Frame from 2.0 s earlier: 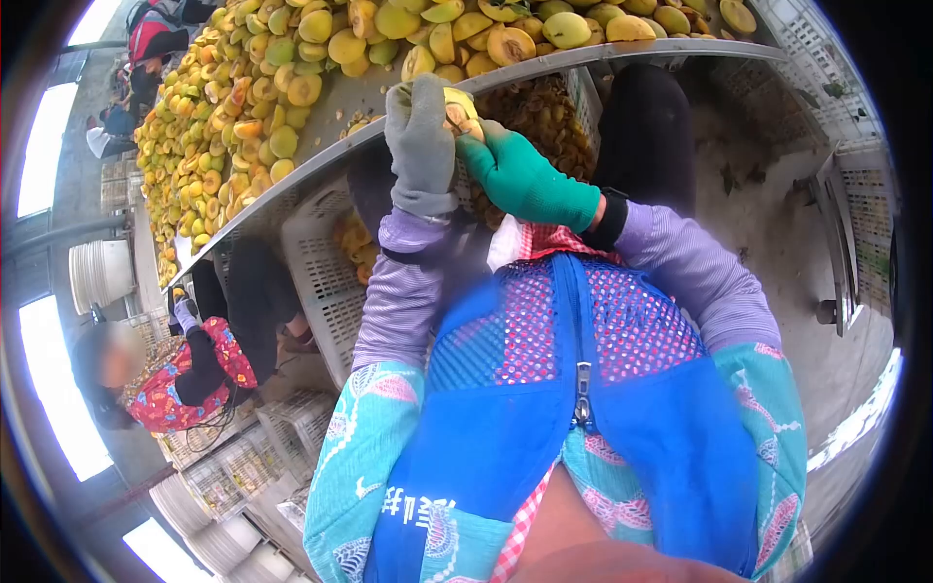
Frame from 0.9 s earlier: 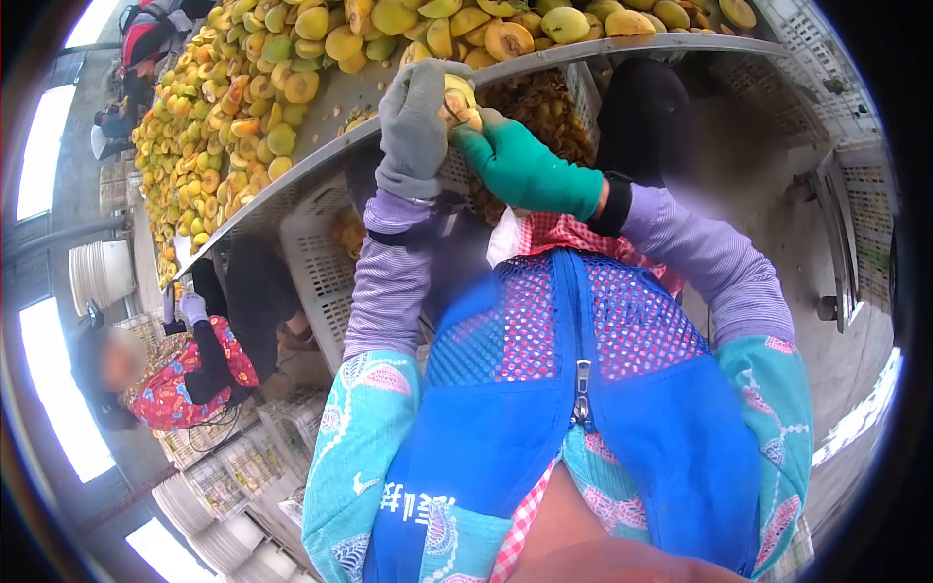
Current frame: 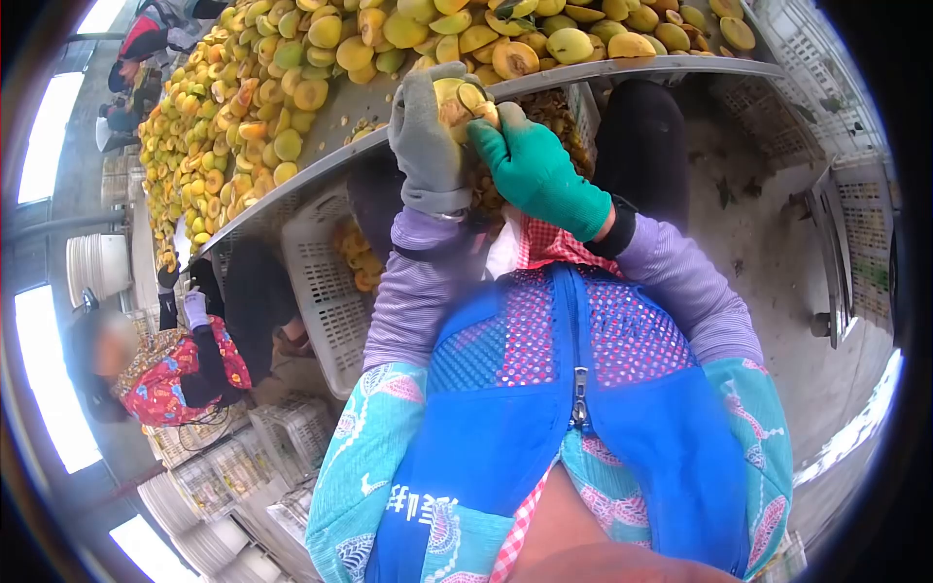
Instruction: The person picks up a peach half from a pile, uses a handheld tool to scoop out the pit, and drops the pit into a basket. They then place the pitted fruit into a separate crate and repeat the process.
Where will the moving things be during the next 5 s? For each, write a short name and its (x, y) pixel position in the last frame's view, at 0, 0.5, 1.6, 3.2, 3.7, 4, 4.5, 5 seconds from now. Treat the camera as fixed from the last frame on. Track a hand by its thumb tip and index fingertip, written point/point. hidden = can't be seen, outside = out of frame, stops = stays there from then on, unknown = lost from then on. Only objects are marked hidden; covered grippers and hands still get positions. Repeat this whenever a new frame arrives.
wooden-handled pitting tool: (488, 114) (481, 139) (478, 192) (489, 145) (458, 165) (470, 92) (408, 73) (436, 123)
yellow-green peach half: (461, 108) (463, 109) (462, 138) hidden hidden hidden hidden hidden
yellow peach half: (405, 29) (405, 29) (405, 29) (405, 29) (311, 58) (312, 73) (353, 98) (362, 113)
left hand: (427, 77)/(452, 70) (422, 75)/(456, 78) (462, 97)/(486, 121) (356, 230)/(344, 226) (339, 70)/(326, 47) (327, 73)/(342, 61) (343, 88)/(388, 64) (350, 94)/(390, 72)
right hand: (473, 131)/(495, 129) (458, 135)/(466, 155) (458, 149)/(461, 187) (478, 149)/(489, 159) (442, 150)/(453, 177) (455, 98)/(464, 112) (388, 98)/(417, 72) (417, 142)/(441, 132)

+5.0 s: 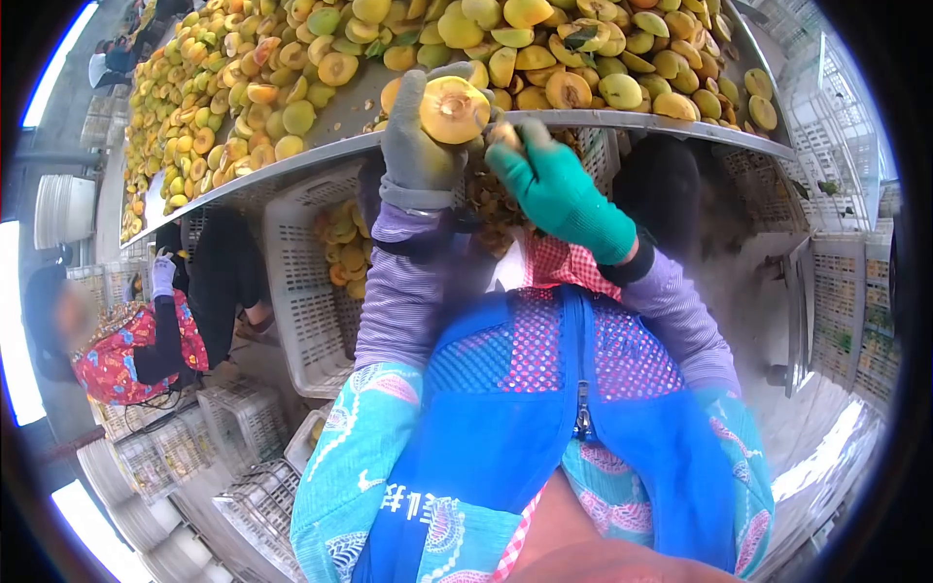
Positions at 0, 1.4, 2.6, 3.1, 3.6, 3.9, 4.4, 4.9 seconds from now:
wooden-handled pitting tool: (504, 138) (508, 193) (536, 202) (509, 124) (520, 133) (520, 134) (513, 145) (515, 146)
yellow peach half: (453, 109) (481, 125) hidden hidden hidden hidden hidden hidden
orange peach half: (394, 96) (394, 96) (410, 86) (480, 113) (496, 119) (494, 113) (504, 124) (520, 125)
left hand: (418, 81)/(462, 71) (485, 99)/(494, 100) (423, 91)/(395, 76) (443, 79)/(469, 75) (466, 76)/(487, 70) (484, 82)/(483, 70) (462, 86)/(484, 76) (498, 74)/(516, 88)
right hand: (484, 155)/(503, 149) (493, 142)/(482, 186) (533, 162)/(518, 187) (498, 138)/(518, 145) (509, 153)/(531, 155) (506, 153)/(528, 153) (498, 152)/(500, 165) (500, 149)/(492, 168)

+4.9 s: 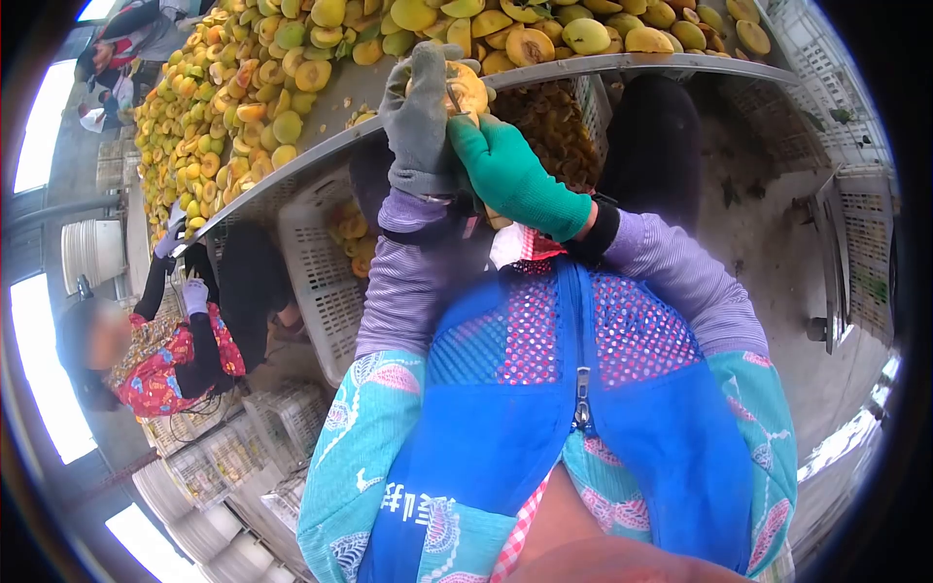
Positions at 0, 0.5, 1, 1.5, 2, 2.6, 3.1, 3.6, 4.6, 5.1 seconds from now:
wooden-handled pitting tool: (469, 114) (489, 166) (523, 186) (525, 117) (453, 82) (452, 93) (462, 107) (466, 103) (507, 175) (505, 169)
red-blushed yellow peach half: hidden hidden hidden (351, 16) (418, 76) (430, 84) (445, 91) (457, 83) (486, 89) (481, 96)
left hand: (425, 48)/(454, 57) (425, 58)/(479, 59) (330, 145)/(316, 153) (342, 6)/(359, 8) (356, 61)/(415, 40) (392, 52)/(425, 48) (419, 58)/(443, 53) (432, 52)/(448, 50) (455, 53)/(487, 52) (434, 62)/(479, 60)
right hand: (451, 120)/(455, 141) (472, 113)/(457, 150) (505, 148)/(500, 176) (508, 81)/(504, 109) (440, 99)/(471, 96) (444, 112)/(465, 111) (447, 121)/(455, 115) (452, 115)/(450, 116) (474, 125)/(474, 164) (479, 113)/(466, 153)

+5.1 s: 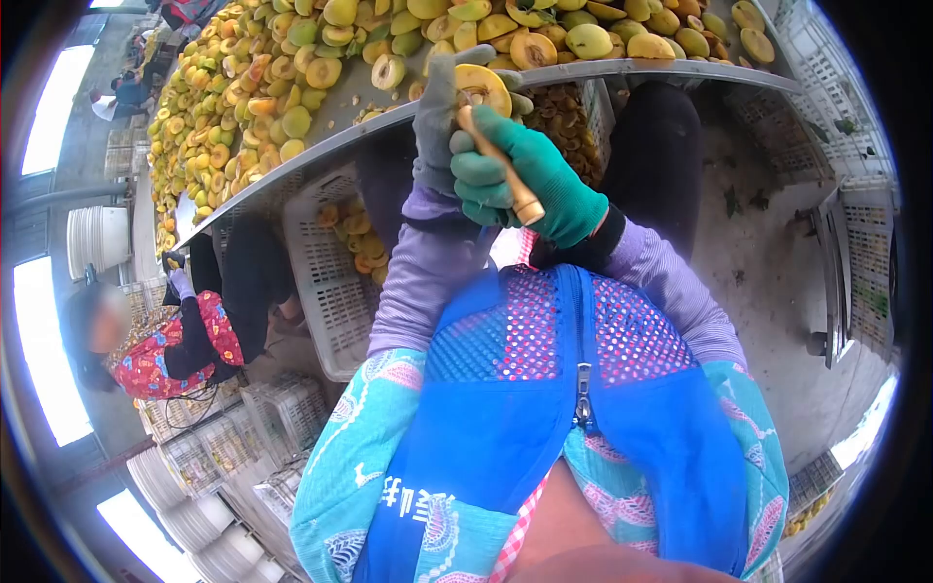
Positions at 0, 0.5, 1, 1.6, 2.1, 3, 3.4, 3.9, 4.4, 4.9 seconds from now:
wooden-handled pitting tool: (499, 163) (501, 177) (438, 96) (452, 108) (451, 104) (451, 98) (467, 157) (467, 148) (508, 162) (436, 81)
pale yellow peach half: (388, 71) (390, 72) (410, 85) (436, 92) (437, 87) (440, 78) (449, 76) (442, 90) hidden hidden
yellow peach half: hidden hidden hidden hidden hidden hidden hidden hidden (437, 57) (404, 67)
left hand: (435, 61)/(480, 60) (387, 75)/(391, 47) (408, 69)/(410, 58) (414, 67)/(443, 68) (395, 56)/(439, 62) (393, 45)/(440, 51) (418, 31)/(454, 51) (404, 54)/(457, 72) (434, 53)/(411, 36) (397, 50)/(415, 43)
right hand: (475, 110)/(461, 146) (481, 142)/(480, 173) (428, 113)/(454, 108) (439, 129)/(463, 121) (441, 121)/(458, 117) (440, 113)/(453, 111) (447, 99)/(439, 143) (446, 100)/(434, 138) (499, 124)/(488, 155) (429, 93)/(449, 91)

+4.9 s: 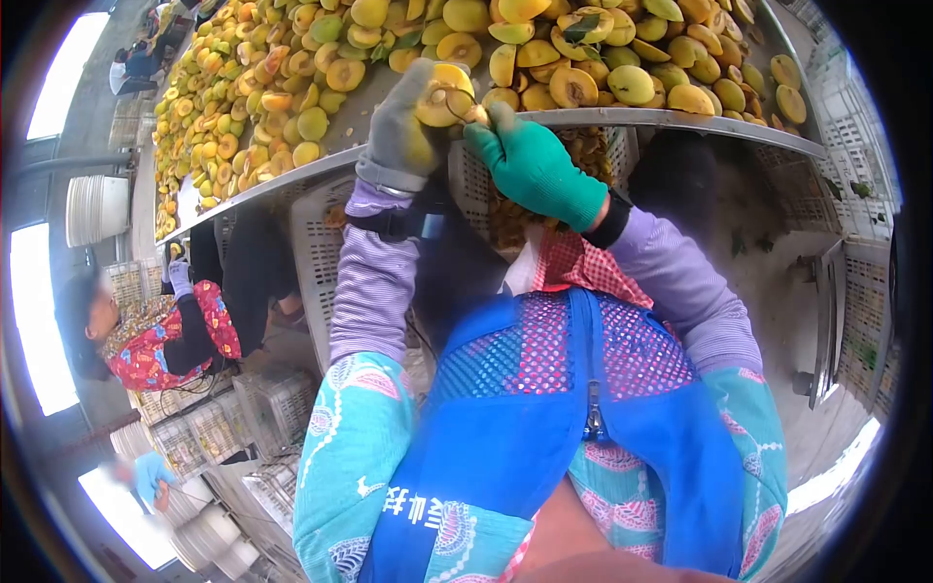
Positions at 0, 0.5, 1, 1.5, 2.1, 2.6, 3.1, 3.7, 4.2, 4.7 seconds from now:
wooden-handled pitting tool: (475, 115) (490, 129) (500, 206) (514, 201) (484, 223) (547, 200) (482, 125) (491, 149) (495, 145) (499, 210)
yellow peach half: (443, 96) (471, 112) (477, 135) (493, 122) (462, 140) hidden hidden hidden hidden hidden
yellow peach half: (459, 50) (459, 50) (459, 50) (459, 50) (459, 50) (463, 45) (453, 112) (482, 133) stops
left hand: (438, 77)/(456, 69) (433, 79)/(468, 79) (443, 89)/(491, 100) (473, 76)/(510, 101) (413, 103)/(474, 108) (462, 52)/(435, 33) (465, 97)/(458, 71) (453, 89)/(486, 97) (451, 85)/(493, 91) (457, 88)/(500, 99)
right hand: (468, 130)/(486, 126) (480, 147)/(499, 141) (482, 161)/(476, 201) (492, 151)/(484, 195) (467, 170)/(455, 221) (543, 158)/(526, 186) (481, 137)/(497, 136) (477, 161)/(483, 150) (479, 160)/(486, 166) (483, 152)/(474, 191)

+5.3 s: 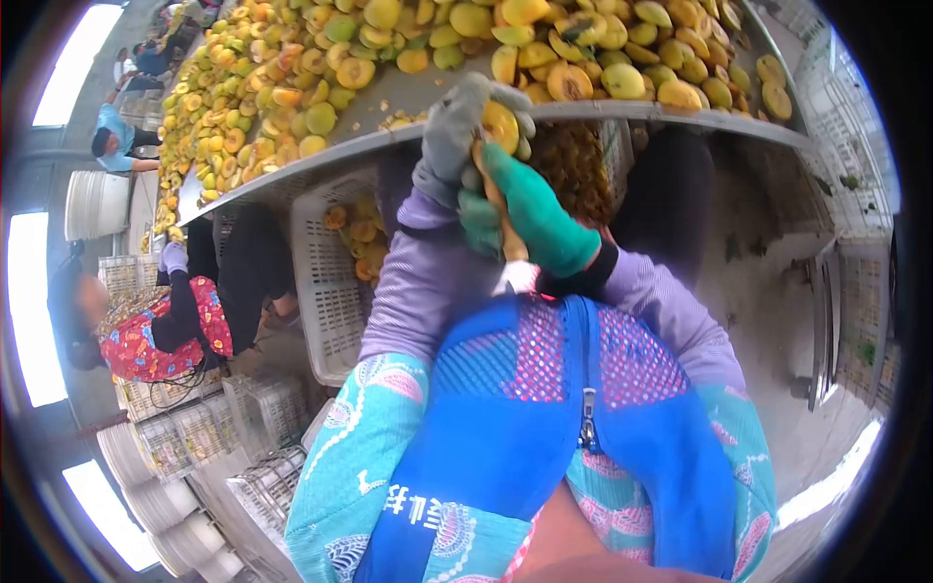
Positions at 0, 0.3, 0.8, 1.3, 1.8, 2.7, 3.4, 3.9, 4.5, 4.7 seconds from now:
wooden-handled pitting tool: (497, 201) (487, 214) (532, 188) (445, 109) (477, 123) (485, 204) (550, 186) (556, 163) (486, 110) (487, 115)
yellow peach half: (497, 127) (391, 157) hidden hidden hidden hidden hidden hidden hidden hidden
yellow peach half: (354, 71) (354, 71) (365, 75) (424, 102) (469, 103) (477, 136) hidden hidden hidden hidden
yellow peach half: hidden hidden hidden hidden hidden hidden (510, 31) (434, 48) (469, 100) (471, 106)
left hand: (471, 79)/(517, 106) (353, 132)/(393, 121) (365, 71)/(350, 52) (428, 91)/(425, 72) (439, 74)/(466, 73) (443, 95)/(483, 109) (514, 45)/(482, 30) (434, 43)/(441, 37) (478, 94)/(478, 66) (482, 99)/(474, 73)
right hand: (487, 140)/(473, 179) (480, 161)/(469, 201) (519, 152)/(510, 180) (439, 123)/(461, 118) (468, 136)/(477, 144) (465, 152)/(461, 191) (547, 148)/(533, 173) (548, 132)/(536, 151) (481, 129)/(507, 123) (484, 135)/(507, 130)

